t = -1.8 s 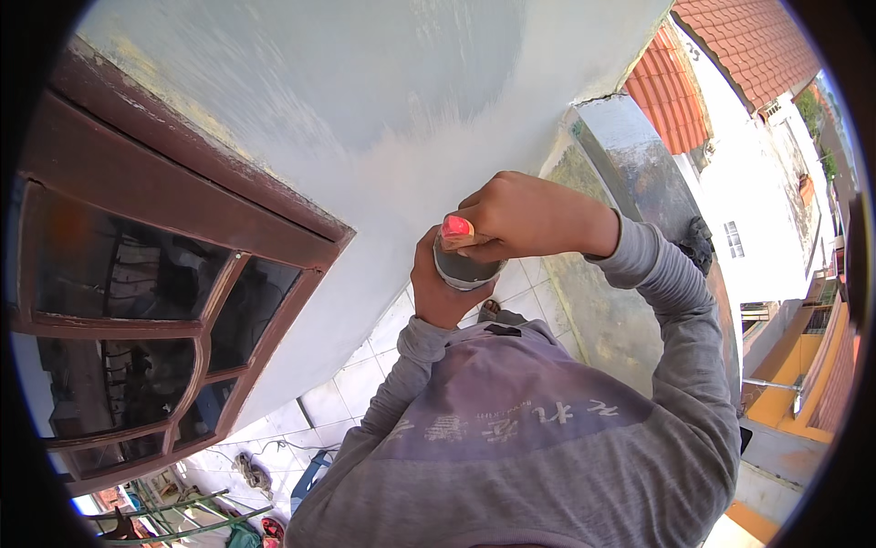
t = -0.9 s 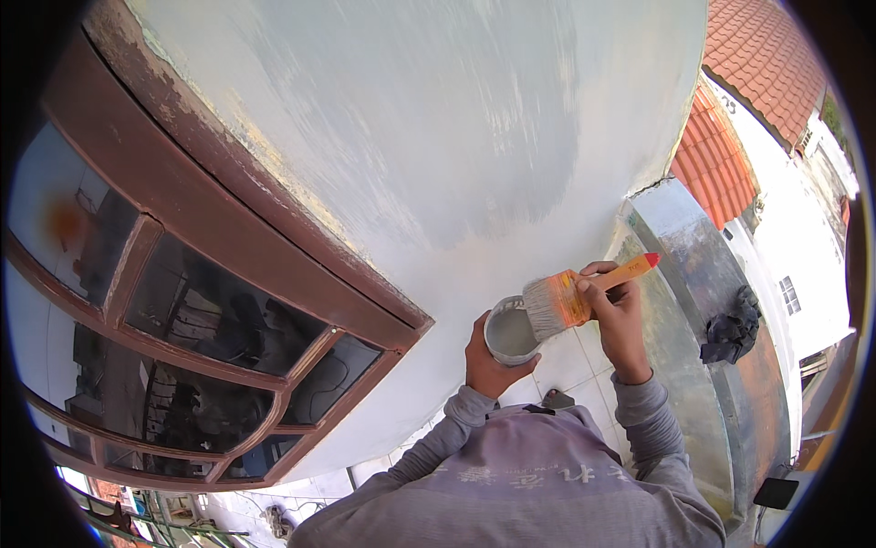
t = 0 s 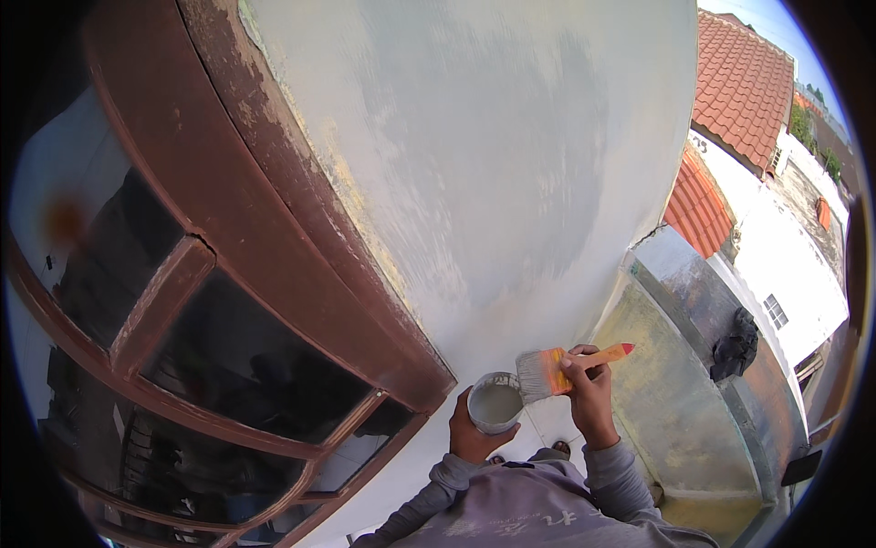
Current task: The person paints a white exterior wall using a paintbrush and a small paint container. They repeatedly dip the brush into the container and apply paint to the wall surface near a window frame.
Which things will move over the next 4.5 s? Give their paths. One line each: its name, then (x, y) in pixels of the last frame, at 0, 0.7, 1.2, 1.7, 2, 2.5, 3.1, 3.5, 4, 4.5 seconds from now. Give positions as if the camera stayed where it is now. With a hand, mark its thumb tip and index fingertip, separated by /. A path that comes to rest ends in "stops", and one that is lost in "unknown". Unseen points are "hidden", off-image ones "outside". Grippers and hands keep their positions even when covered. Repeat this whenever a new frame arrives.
paintbrush with red-tipped wooden handle: (571, 366) (597, 324) outside (410, 92) (421, 88) (440, 300) (427, 286) (475, 373) (367, 70) (414, 201)
small plastic paint container: (495, 403) (514, 389) (506, 393) (472, 418) (464, 424) (456, 432) (455, 432) (450, 439) (466, 435) (469, 425)
left hand: (519, 424)/(480, 386) (539, 406)/(495, 375) (537, 410)/(488, 383) (503, 434)/(454, 406) (494, 443)/(447, 408) (487, 453)/(444, 413) (485, 451)/(453, 415) (483, 459)/(449, 421) (499, 448)/(457, 419) (503, 437)/(455, 412)
right hand: (565, 362)/(572, 354) (597, 318)/(599, 312) outside (383, 96)/(398, 84) (380, 102)/(419, 73) (435, 307)/(447, 304) (418, 303)/(428, 294) (477, 377)/(458, 374) (365, 80)/(342, 75) (425, 207)/(387, 200)

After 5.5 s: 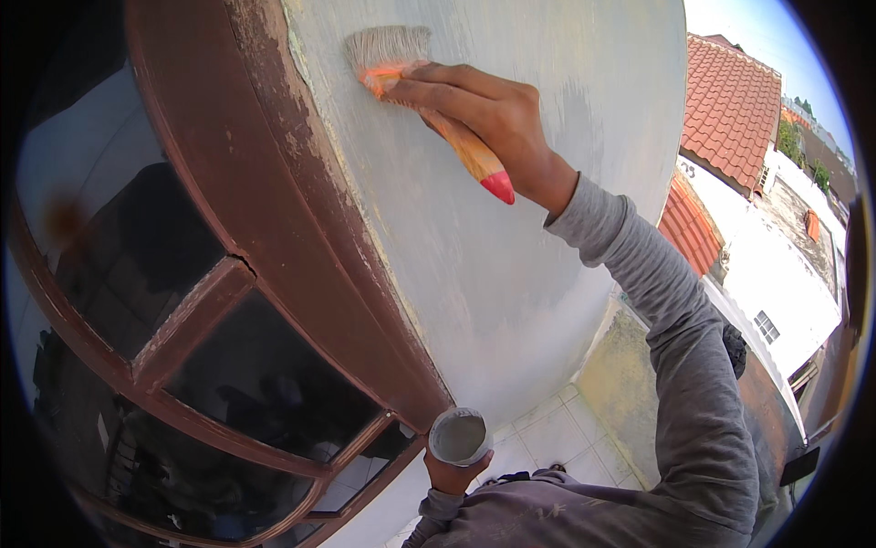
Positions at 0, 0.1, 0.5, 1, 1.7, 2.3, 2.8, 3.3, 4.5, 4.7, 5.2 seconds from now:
paintbrush with red-tipped wooden handle: (427, 104) (462, 225) (500, 372) (428, 158) (518, 401) (621, 404) (607, 373) (525, 431) (540, 424) stops
small plastic paint container: (458, 437) (457, 437) (446, 436) (458, 446) (449, 430) (505, 410) (524, 426) (499, 461) (511, 443) (522, 444) (535, 447)
left hand: (492, 454)/(457, 422) (488, 455)/(458, 421) (477, 459)/(455, 422) (491, 467)/(466, 433) (488, 448)/(453, 415) (537, 430)/(504, 397) (544, 437)/(515, 415) (531, 460)/(490, 438) (532, 463)/(502, 414) (537, 464)/(511, 414) (549, 461)/(526, 414)
right hand: (416, 119)/(393, 96) (458, 231)/(440, 218) (500, 379)/(484, 378) (426, 171)/(400, 161) (516, 407)/(513, 394) (617, 398)/(618, 393) (599, 372)/(594, 358) (517, 448)/(497, 440) (525, 437)/(522, 426) (532, 432)/(530, 424) (540, 431)/(542, 422)

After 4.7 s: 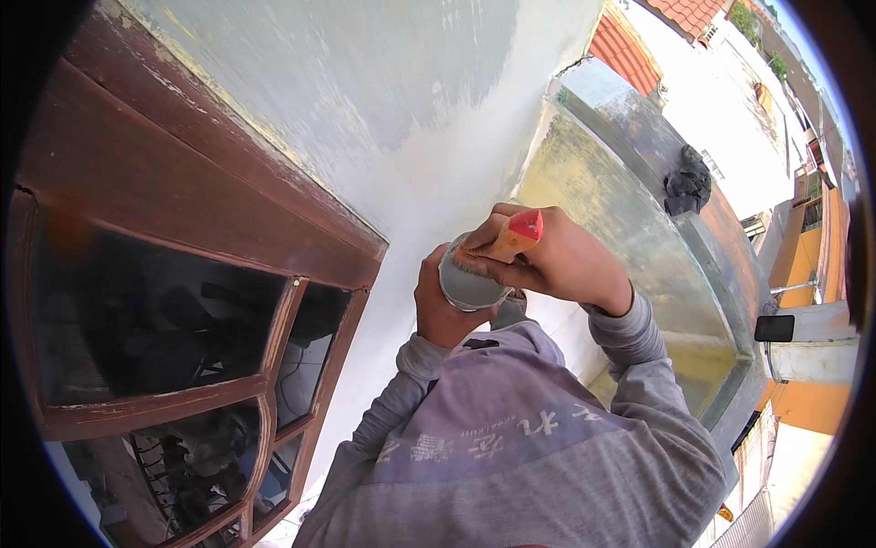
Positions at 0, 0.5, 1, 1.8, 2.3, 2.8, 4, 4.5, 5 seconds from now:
paintbrush with red-tipped wooden handle: (495, 249) (495, 250) (519, 235) (555, 228) (578, 207) (612, 176) (631, 171) (634, 99) outside
small plastic paint container: (474, 278) (491, 278) (503, 266) (520, 251) (540, 243) (551, 221) (561, 196) (529, 196) (506, 207)
left hand: (498, 299)/(449, 242) (512, 293)/(469, 238) (520, 284)/(481, 230) (540, 277)/(503, 219) (560, 264)/(525, 206) (570, 243)/(533, 190) (588, 222)/(546, 181) (560, 223)/(520, 186) (538, 233)/(489, 188)
right hand: (482, 263)/(477, 252) (492, 260)/(492, 246) (512, 250)/(505, 238) (542, 242)/(540, 224) (562, 219)/(566, 209) (603, 181)/(595, 164) (632, 161)/(623, 157) (637, 91)/(621, 83) unknown

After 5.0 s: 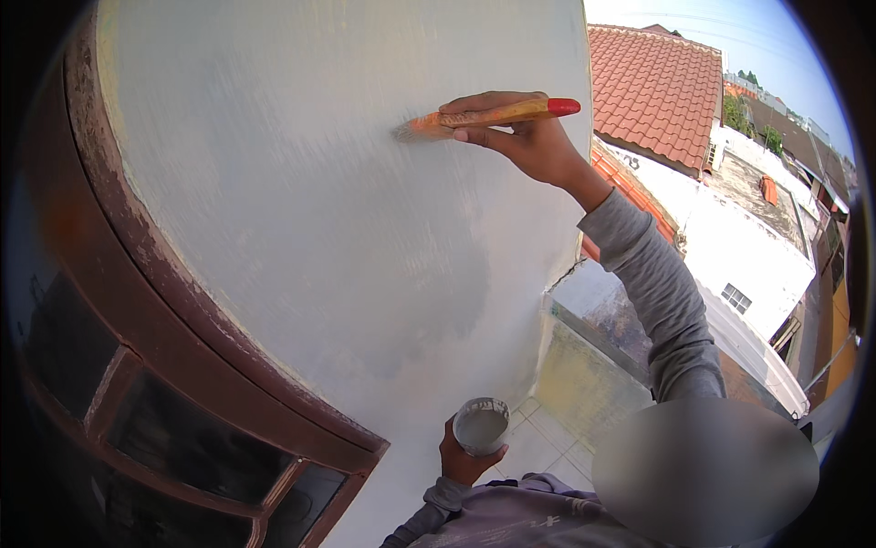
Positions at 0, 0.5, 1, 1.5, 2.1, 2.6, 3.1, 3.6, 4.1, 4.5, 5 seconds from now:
paintbrush with red-tipped wooden handle: (463, 121) outside (455, 197) (385, 27) (354, 58) (373, 89) (331, 29) (354, 188) outside (298, 73) (353, 220)
small plastic paint container: (480, 426) (463, 419) (480, 417) (468, 418) (438, 420) (430, 428) (425, 425) (423, 419) (417, 425) (412, 420) (401, 424)
left hand: (508, 446)/(467, 411) (489, 439)/(445, 409) (508, 431)/(460, 410) (497, 430)/(444, 411) (470, 435)/(419, 410) (459, 449)/(417, 415) (454, 447)/(411, 414) (451, 443)/(410, 407) (447, 444)/(403, 415) (446, 438)/(399, 409) (435, 445)/(394, 412)
right hand: (459, 137)/(447, 113) outside (466, 204)/(433, 202) (386, 37)/(376, 33) (368, 64)/(331, 52) (373, 104)/(358, 95) (345, 39)/(310, 28) (360, 201)/(336, 192) outside outside (360, 227)/(329, 218)

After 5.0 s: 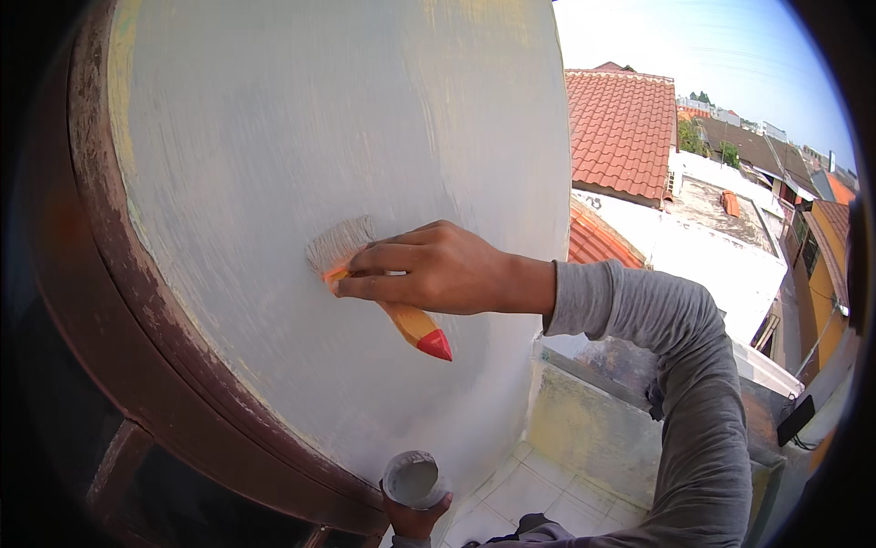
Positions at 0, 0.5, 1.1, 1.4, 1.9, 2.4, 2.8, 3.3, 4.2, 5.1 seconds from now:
paintbrush with red-tipped wooden handle: (372, 285) (368, 207) (333, 35) (409, 289) (474, 396) (471, 226) (490, 421) (483, 324) (553, 455) (550, 478)
small plastic paint container: (413, 481) (433, 485) (415, 491) (418, 491) (410, 496) (403, 500) (402, 500) (405, 508) (445, 504) (542, 497)
left hand: (451, 495)/(404, 470) (470, 499)/(415, 473) (456, 506)/(407, 481) (457, 509)/(408, 481) (451, 514)/(403, 483) (443, 518)/(401, 484) (435, 518)/(393, 481) (440, 525)/(399, 488) (474, 522)/(439, 491) (562, 511)/(527, 475)
right hand: (378, 292)/(348, 284) (373, 219)/(350, 212) (332, 37)/(305, 24) (414, 296)/(386, 286) (457, 397)/(459, 375) (463, 217)/(468, 202) (485, 414)/(487, 410) (471, 316)/(465, 320) (549, 453)/(553, 443) (555, 491)/(547, 477)

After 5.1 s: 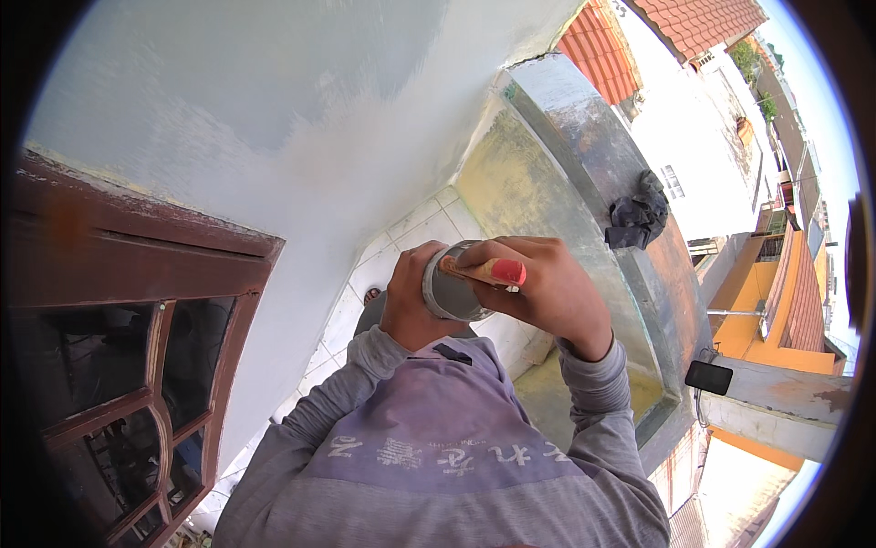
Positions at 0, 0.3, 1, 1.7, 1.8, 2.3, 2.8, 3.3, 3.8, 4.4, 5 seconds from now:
paintbrush with red-tipped wooden handle: (472, 271) (467, 274) (478, 238) (465, 259) (457, 254) (507, 201) (439, 231) (441, 180) (456, 206) (465, 121) (460, 76)
small plastic paint container: (453, 284) (453, 274) (430, 267) (452, 266) (446, 264) (441, 244) (412, 235) (361, 225) (342, 237) (314, 230) (323, 194)
left hand: (472, 313)/(443, 245) (471, 304)/(439, 238) (453, 296)/(407, 235) (471, 291)/(441, 230) (470, 293)/(433, 228) (460, 271)/(413, 214) (442, 265)/(394, 213) (394, 253)/(340, 202) (369, 268)/(319, 215) (348, 262)/(308, 210) (360, 226)/(321, 167)
right hand: (473, 293)/(469, 268) (468, 294)/(458, 270) (464, 264)/(459, 234) (467, 274)/(461, 252) (461, 276)/(452, 250) (484, 223)/(489, 188) (426, 253)/(427, 222) (426, 180)/(434, 164) (446, 193)/(454, 193) (458, 105)/(469, 105) (456, 59)/(468, 59)

